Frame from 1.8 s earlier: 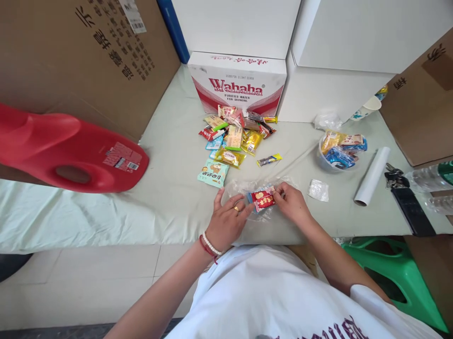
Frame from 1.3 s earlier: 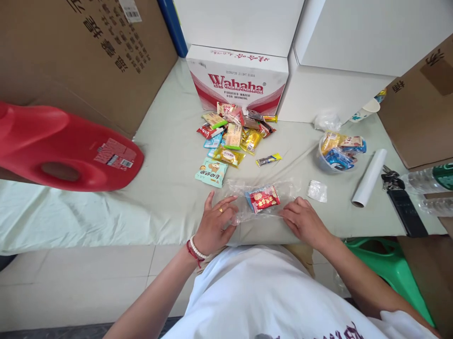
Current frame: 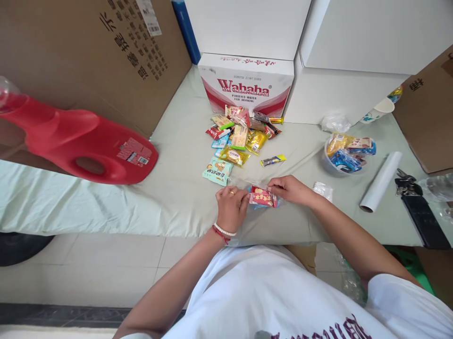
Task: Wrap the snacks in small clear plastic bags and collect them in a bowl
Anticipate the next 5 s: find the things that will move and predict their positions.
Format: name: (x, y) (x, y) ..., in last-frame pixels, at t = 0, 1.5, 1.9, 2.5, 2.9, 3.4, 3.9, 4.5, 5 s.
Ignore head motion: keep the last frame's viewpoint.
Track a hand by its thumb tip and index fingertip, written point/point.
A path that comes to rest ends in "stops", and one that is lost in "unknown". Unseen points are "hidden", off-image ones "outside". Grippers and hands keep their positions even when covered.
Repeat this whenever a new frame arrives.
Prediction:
red and blue snack packet: (262, 198) (258, 195) (256, 196) (259, 192) (263, 192) (256, 187) (258, 192) (380, 161) hidden
small clear plastic bag: (256, 195) (248, 194) (244, 197) (259, 192) (267, 194) (256, 186) (258, 192) (380, 160) hidden
left hand: (248, 194)/(248, 195) (251, 207)/(262, 207) (225, 181)/(223, 178) (260, 197)/(266, 196) (264, 206)/(268, 192) (257, 204)/(264, 190) (252, 193)/(257, 191) (249, 200)/(247, 196) (237, 209)/(236, 202)
right hand: (268, 190)/(269, 195) (270, 206)/(252, 198) (265, 208)/(253, 205) (266, 210)/(256, 214) (284, 201)/(286, 196) (260, 185)/(255, 187) (255, 207)/(258, 189) (383, 172)/(394, 156) unknown

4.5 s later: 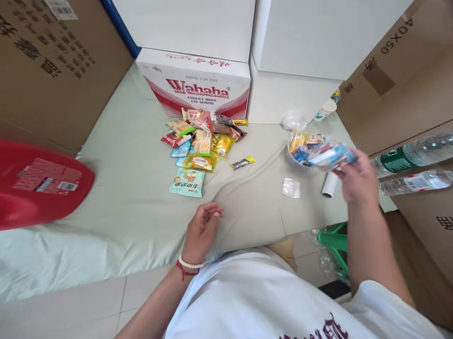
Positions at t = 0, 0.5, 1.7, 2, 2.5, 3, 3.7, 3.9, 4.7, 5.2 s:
red and blue snack packet: (330, 154) hidden (317, 149) stops
small clear plastic bag: (330, 154) hidden (317, 149) stops
small clear plastic bag: (291, 188) (291, 188) (254, 202) (244, 205) (237, 204) (240, 211) (245, 216) (246, 213) (256, 211) (250, 211)
left hand: (220, 211)/(218, 207) (209, 222)/(208, 214) (245, 210)/(243, 209) (246, 213)/(240, 217) (218, 208)/(216, 213) (226, 216)/(220, 222) (247, 220)/(249, 222) (241, 218)/(243, 221) (219, 216)/(220, 217) (229, 214)/(231, 215)

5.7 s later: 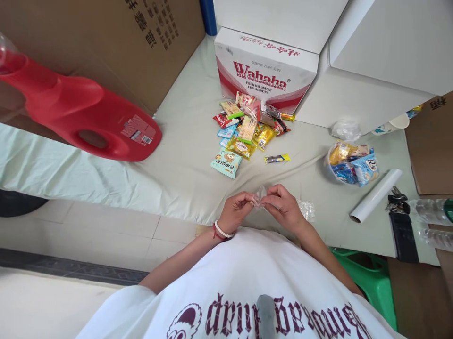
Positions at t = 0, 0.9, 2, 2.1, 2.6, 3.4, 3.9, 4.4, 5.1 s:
small clear plastic bag: (273, 205) (285, 198) (262, 201) (267, 201) (269, 182) (269, 191) (261, 198) (265, 204) (268, 199)
left hand: (256, 203)/(257, 207) (273, 193)/(273, 183) (251, 171)/(247, 176) (256, 171)/(251, 177) (246, 162)/(242, 165) (248, 200)/(255, 201) (238, 212)/(247, 212) (257, 195)/(253, 195) (245, 191)/(243, 197)
right hand: (265, 204)/(258, 204) (295, 196)/(298, 195) (286, 191)/(286, 189) (282, 196)/(283, 186) (302, 179)/(305, 179) (305, 214)/(297, 209) (276, 185)/(275, 187) (281, 199)/(280, 200) (295, 182)/(295, 184)

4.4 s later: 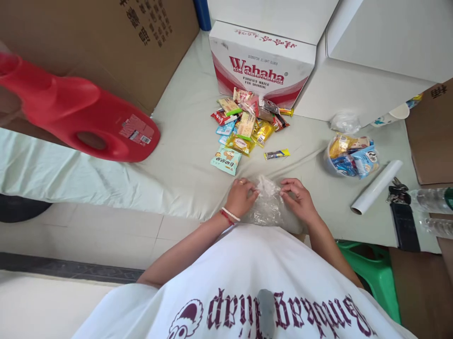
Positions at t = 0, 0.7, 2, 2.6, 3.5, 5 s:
small clear plastic bag: (266, 200) (269, 194) (270, 190) (269, 188) (279, 191) (275, 194)
golden yellow snack packet: (263, 133) (263, 133) (263, 133) (263, 133) (263, 133) (282, 162)
left hand: (258, 191)/(254, 191) (246, 187)/(244, 193) (240, 169)/(244, 176) (236, 170)/(241, 176) (263, 191)/(269, 186) (251, 216)/(261, 184)
right hand: (282, 194)/(281, 195) (295, 177)/(296, 178) unknown

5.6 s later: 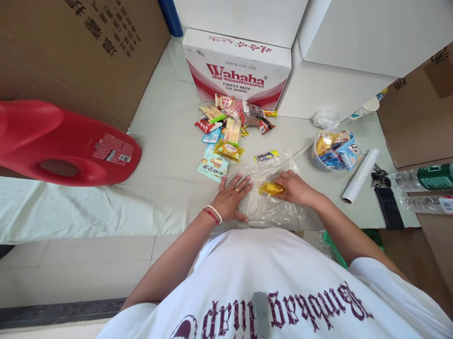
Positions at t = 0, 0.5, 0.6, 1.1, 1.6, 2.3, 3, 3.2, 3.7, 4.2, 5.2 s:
small clear plastic bag: (273, 193) (271, 193) (271, 192) (269, 189) (268, 189) (261, 180) (261, 184) (263, 183) (263, 188) (253, 193) (251, 190)
golden yellow snack packet: (271, 189) (266, 192) (263, 192) (270, 188) (270, 188) (270, 188) (262, 191) (263, 190) (262, 196) (256, 195) (257, 193)
mint green snack packet: (213, 166) (213, 166) (213, 166) (213, 166) (213, 166) (213, 166) (213, 166) (213, 166) (213, 166) (213, 166) (196, 172)
left hand: (247, 220)/(253, 184) (246, 220)/(252, 184) (245, 219)/(251, 184) (238, 213)/(248, 190) (241, 210)/(243, 212) (242, 203)/(243, 204) (252, 197)/(261, 189) (252, 191)/(257, 184) (253, 200)/(259, 192) (244, 193)/(248, 187) (236, 180)/(235, 176)
right hand: (276, 196)/(274, 190) (268, 196)/(258, 183) (269, 197)/(257, 188) (290, 217)/(283, 199) (299, 199)/(294, 201) (280, 171)/(282, 175) (282, 183)/(280, 177) (288, 174)/(287, 174) (258, 170)/(260, 170) (264, 199)/(253, 195) (264, 201)/(252, 199)

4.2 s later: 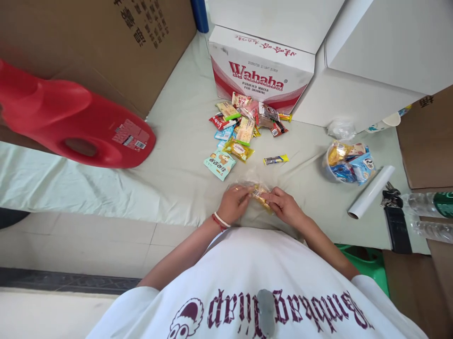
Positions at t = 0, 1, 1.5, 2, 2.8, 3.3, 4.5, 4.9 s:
small clear plastic bag: (259, 195) (258, 192) (273, 194) (276, 203) (293, 184) (345, 153) (350, 154) (350, 154)
golden yellow snack packet: (262, 198) (264, 196) (272, 196) (273, 201) (293, 184) (345, 153) (350, 154) (350, 154)
mint green snack packet: (219, 163) (206, 167) stops
left hand: (250, 193)/(254, 188) (244, 179)/(243, 175) (271, 197)/(273, 201) (269, 200)/(269, 199) (274, 208)/(276, 188) (241, 206)/(238, 199) (237, 204)/(238, 203) (243, 207)/(245, 206)
right hand: (269, 202)/(258, 197) (268, 204)/(257, 201) (270, 212)/(263, 208) (285, 213)/(286, 213) (301, 185)/(300, 176) (355, 144)/(353, 144) (332, 178)/(331, 170) (337, 155)/(352, 140)

